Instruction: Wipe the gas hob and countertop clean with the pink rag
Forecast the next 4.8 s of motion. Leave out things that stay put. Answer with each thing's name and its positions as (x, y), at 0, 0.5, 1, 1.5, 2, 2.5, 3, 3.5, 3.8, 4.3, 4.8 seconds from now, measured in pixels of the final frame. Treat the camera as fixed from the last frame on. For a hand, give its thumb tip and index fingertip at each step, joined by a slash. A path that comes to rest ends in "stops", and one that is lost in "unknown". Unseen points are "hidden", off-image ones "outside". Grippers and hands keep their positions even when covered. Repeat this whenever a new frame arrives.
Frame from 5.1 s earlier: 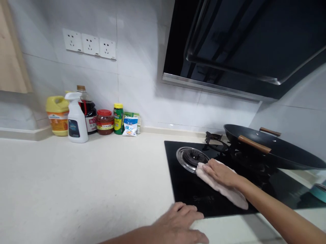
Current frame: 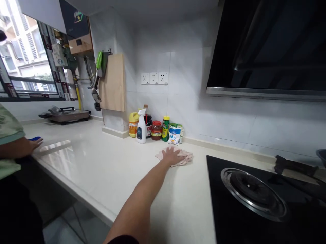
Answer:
pink rag: (176, 157) (135, 157) (161, 164) (189, 188) (124, 177) (126, 188) outside (138, 217) (102, 196) (104, 198) (154, 240)
left hand: (186, 157)/(180, 150) (144, 155)/(140, 149) (175, 165)/(165, 156) (208, 199)/(196, 178) (139, 175)/(132, 164) (145, 189)/(136, 175) outside/(209, 234) outside/(140, 195) (85, 216)/(106, 180) (89, 215)/(103, 188) outside/(148, 219)

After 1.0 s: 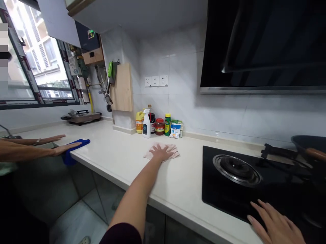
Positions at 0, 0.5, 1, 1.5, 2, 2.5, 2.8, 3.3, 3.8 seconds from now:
pink rag: (163, 152) (185, 167) (135, 161) (137, 167) (186, 199) (147, 186) (120, 174) (121, 175) (159, 199)
left hand: (174, 152)/(166, 146) (198, 173)/(191, 161) (146, 159)/(140, 152) (151, 167)/(144, 159) (202, 218)/(197, 193) (141, 203)/(148, 172) (110, 186)/(121, 163) (112, 185)/(120, 168) (147, 202)/(155, 186)

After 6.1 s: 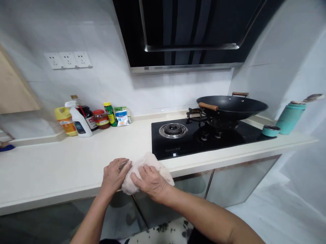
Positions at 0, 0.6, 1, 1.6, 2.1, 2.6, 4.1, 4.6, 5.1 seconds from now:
pink rag: (147, 173) (219, 159) (257, 151) (160, 173) (219, 159) (257, 151) (222, 134) (207, 131) (212, 132)
right hand: (139, 180)/(132, 175) (219, 167)/(214, 157) (254, 158)/(252, 147) (157, 174)/(153, 168) (220, 166)/(212, 154) (258, 157)/(253, 146) (218, 124)/(216, 128) (206, 130)/(206, 134) (212, 141)/(210, 142)

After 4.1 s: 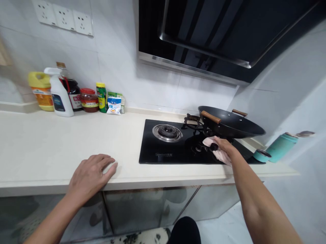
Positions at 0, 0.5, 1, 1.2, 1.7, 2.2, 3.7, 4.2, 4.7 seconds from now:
pink rag: (216, 148) (202, 141) (208, 144) (208, 145) (220, 160) (213, 163) (173, 126) (157, 125) (149, 128)
right hand: (215, 137)/(211, 140) (202, 141)/(200, 144) (206, 153)/(203, 154) (206, 156)/(203, 157) (224, 162)/(228, 156) (213, 159)/(214, 154) (171, 124)/(172, 122) (153, 123)/(155, 120) (139, 130)/(144, 125)

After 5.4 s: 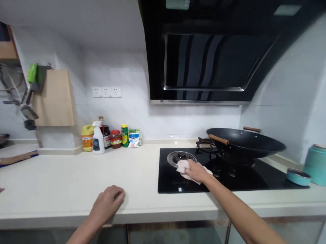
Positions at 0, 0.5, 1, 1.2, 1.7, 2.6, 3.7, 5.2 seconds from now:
pink rag: (190, 170) (197, 163) (196, 163) (197, 160) (193, 152) (162, 154) (184, 169) (200, 166)
left hand: (122, 192)/(123, 196) (113, 190)/(114, 191) (124, 194)/(125, 190) (119, 196)/(120, 192) (115, 198)/(115, 192) (113, 196)/(114, 193) stops
right hand: (186, 169)/(186, 164) (201, 168)/(196, 160) (192, 164)/(194, 162) (194, 163)/(194, 160) (196, 156)/(195, 149) (160, 156)/(166, 154) (178, 173)/(181, 165) (194, 170)/(193, 164)

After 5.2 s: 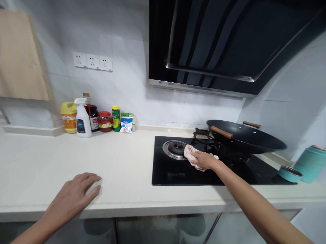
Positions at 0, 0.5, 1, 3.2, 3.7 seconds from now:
pink rag: (196, 157) (175, 146) (160, 139) (297, 217) (245, 187)

